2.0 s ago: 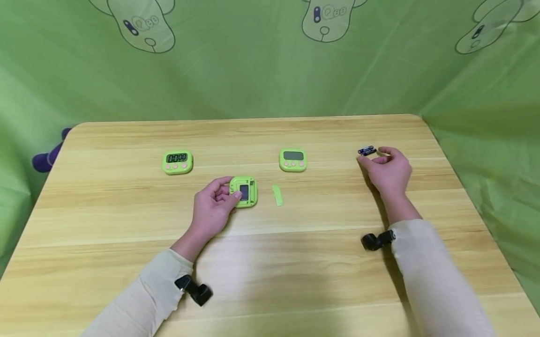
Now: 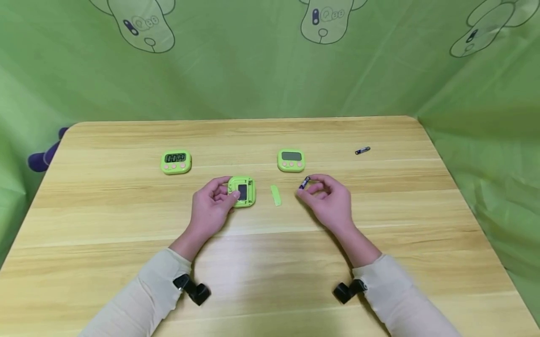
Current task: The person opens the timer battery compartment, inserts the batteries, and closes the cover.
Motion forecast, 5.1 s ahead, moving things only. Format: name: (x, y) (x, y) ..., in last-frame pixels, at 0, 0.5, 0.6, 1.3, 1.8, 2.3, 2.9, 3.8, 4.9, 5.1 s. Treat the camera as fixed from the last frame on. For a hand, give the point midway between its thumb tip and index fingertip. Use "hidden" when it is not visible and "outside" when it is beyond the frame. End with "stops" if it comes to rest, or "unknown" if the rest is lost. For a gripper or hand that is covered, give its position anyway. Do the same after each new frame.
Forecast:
small dark battery: (305, 183) (276, 185) (271, 186) (253, 192) (251, 191) (251, 192) (252, 190) (250, 190) hidden hidden
green battery cover: (276, 195) (276, 195) (276, 195) (276, 195) (276, 195) (276, 195) (276, 195) (274, 188) (252, 189) (251, 189)
right hand: (315, 186) (288, 188) (284, 189) (267, 193) (265, 192) (263, 191) (270, 187) (287, 188) (268, 189) (268, 189)

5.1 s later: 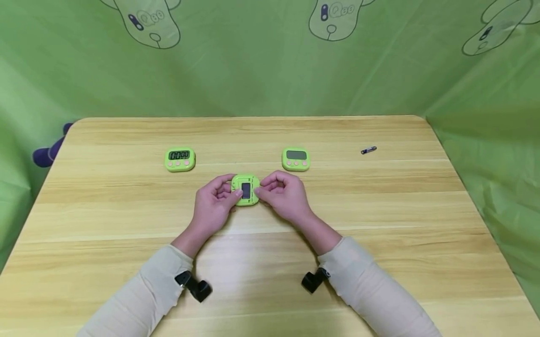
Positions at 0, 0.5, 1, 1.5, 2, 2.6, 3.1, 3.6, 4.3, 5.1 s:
green digital timer: (245, 190) (244, 190) (246, 190) (246, 190) (245, 191) (244, 192) (243, 187) (241, 179) (235, 162) (235, 156)
left hand: (253, 184) (254, 183) (254, 185) (253, 184) (253, 184) (254, 185) (252, 179) (247, 178) (238, 161) (237, 155)
right hand: (272, 189) (273, 187) (272, 185) (272, 186) (271, 187) (270, 186) (262, 190) (264, 180) (261, 159) (260, 152)

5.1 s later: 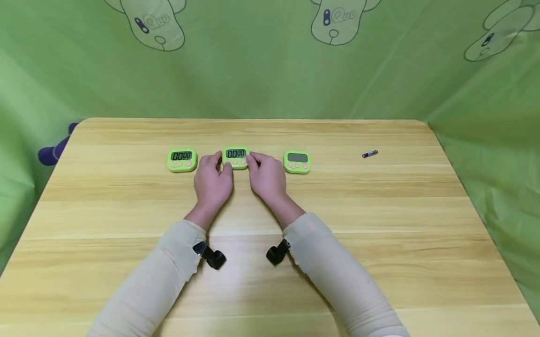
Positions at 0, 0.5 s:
left hand: (238, 156) (253, 176)
right hand: (262, 154) (276, 183)

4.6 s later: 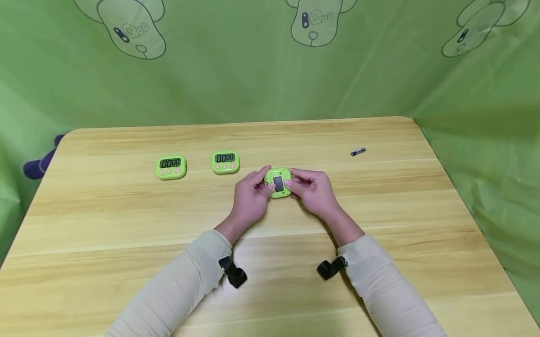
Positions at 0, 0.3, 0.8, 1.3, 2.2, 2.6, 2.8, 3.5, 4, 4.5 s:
small dark battery: (358, 152) (358, 152) (358, 152) (358, 152) (358, 152) (358, 152) (358, 152) (360, 151) (349, 156) (322, 169)
green battery cover: (288, 181) (286, 180) (289, 179) (297, 174) (302, 179) stops
right hand: (298, 176) (297, 177) (297, 176) (306, 171) (331, 167) (359, 161) (367, 156) (368, 151) (358, 156) (334, 169)

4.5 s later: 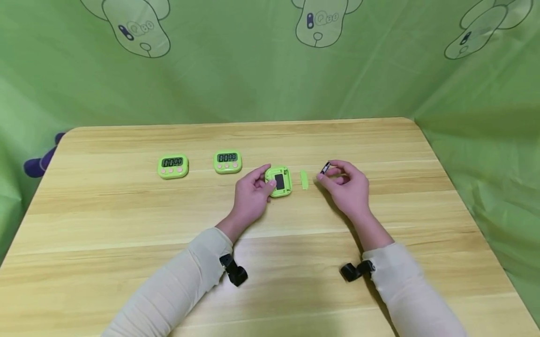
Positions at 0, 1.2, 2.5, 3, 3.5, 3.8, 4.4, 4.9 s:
small dark battery: (325, 169) (290, 182) (288, 179) (288, 180) (288, 180) (288, 180) (288, 180) hidden
green battery cover: (305, 180) (305, 180) (305, 180) (305, 180) (303, 176) (299, 176) (293, 179) (289, 181)
right hand: (336, 169) (301, 184) (301, 180) (313, 177) (315, 174) (313, 175) (307, 178) (303, 178)

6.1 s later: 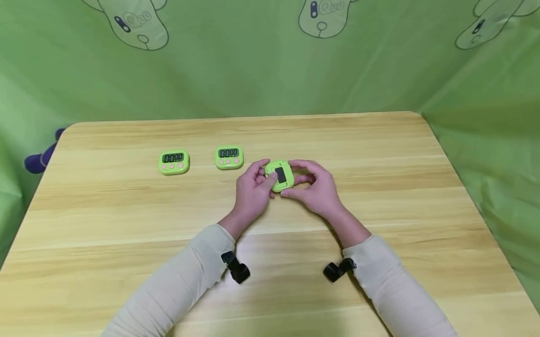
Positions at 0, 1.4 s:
green digital timer: (279, 176) (284, 156)
right hand: (299, 178) (309, 153)

